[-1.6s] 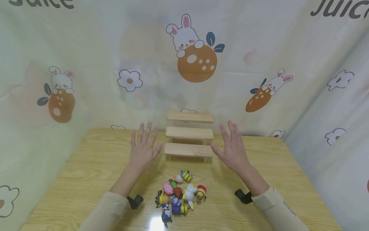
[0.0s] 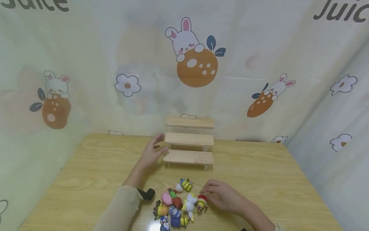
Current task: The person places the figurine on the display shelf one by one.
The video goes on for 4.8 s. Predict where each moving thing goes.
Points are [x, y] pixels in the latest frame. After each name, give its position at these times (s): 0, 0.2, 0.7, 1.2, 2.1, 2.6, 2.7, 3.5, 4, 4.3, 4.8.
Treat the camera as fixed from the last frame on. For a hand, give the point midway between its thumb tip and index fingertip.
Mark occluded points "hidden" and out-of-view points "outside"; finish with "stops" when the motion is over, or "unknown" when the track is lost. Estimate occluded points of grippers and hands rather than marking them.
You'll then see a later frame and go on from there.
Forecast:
yellow minion figurine in red outfit: [202, 203] [201, 203] [201, 204] [201, 205] [200, 194] [200, 190] [200, 189] [199, 188] [199, 187] [200, 180] [200, 147]
left hand: [172, 140] [173, 140] [173, 144] [172, 154] stops
right hand: [208, 193] [208, 197] [208, 201] [206, 203] [203, 192] [204, 187] [204, 185] [205, 185] [206, 185] [207, 178] [206, 145]

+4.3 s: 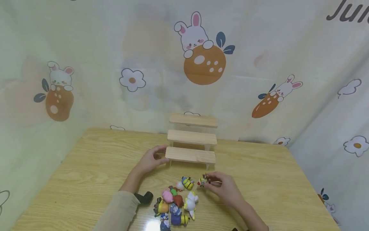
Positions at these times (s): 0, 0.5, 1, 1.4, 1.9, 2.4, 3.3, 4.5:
yellow minion figurine in red outfit: [203, 180] [204, 146] [192, 119] [184, 112] [178, 114] stops
right hand: [210, 179] [210, 145] [198, 118] [190, 111] [185, 112] [183, 113] [184, 113] [197, 148]

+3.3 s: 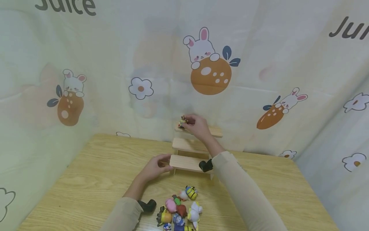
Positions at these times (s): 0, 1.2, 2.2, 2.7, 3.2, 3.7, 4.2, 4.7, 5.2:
yellow and blue striped minion figurine: [191, 192] [191, 192] [190, 191] [190, 190] [190, 189] [192, 188] [190, 188] [188, 188] [188, 185]
right hand: [189, 121] [202, 156] [198, 190] [197, 189] [198, 187] [199, 185] [198, 185] [194, 186] [194, 183]

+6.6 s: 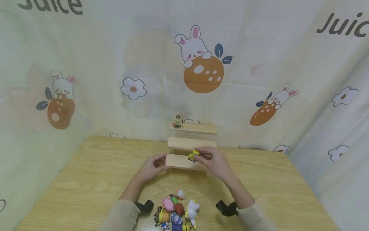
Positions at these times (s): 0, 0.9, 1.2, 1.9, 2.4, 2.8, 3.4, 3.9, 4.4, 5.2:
yellow and blue striped minion figurine: [194, 156] [188, 122] stops
right hand: [200, 151] [195, 118] [194, 119] [195, 120] [195, 121] [195, 121] [195, 121] [199, 120] [201, 141] [188, 181]

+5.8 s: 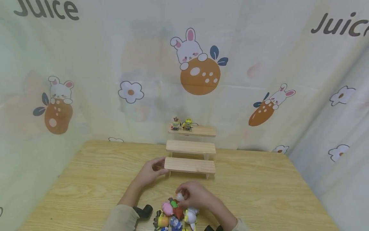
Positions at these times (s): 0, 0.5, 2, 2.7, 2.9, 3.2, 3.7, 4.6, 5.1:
small white figurine with orange details: [180, 196] [180, 194] [186, 190] [185, 191] [185, 191] [184, 190] [184, 191] [184, 189] [188, 183]
right hand: [184, 196] [184, 192] [189, 188] [191, 189] [190, 188] [189, 187] [190, 189] [190, 185] [193, 180]

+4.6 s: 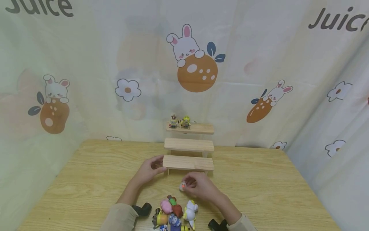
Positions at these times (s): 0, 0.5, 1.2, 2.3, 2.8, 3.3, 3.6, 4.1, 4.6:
small white figurine with orange details: [183, 187] [186, 181] [193, 166] [196, 126] stops
right hand: [189, 183] [192, 178] [198, 164] [201, 124] stops

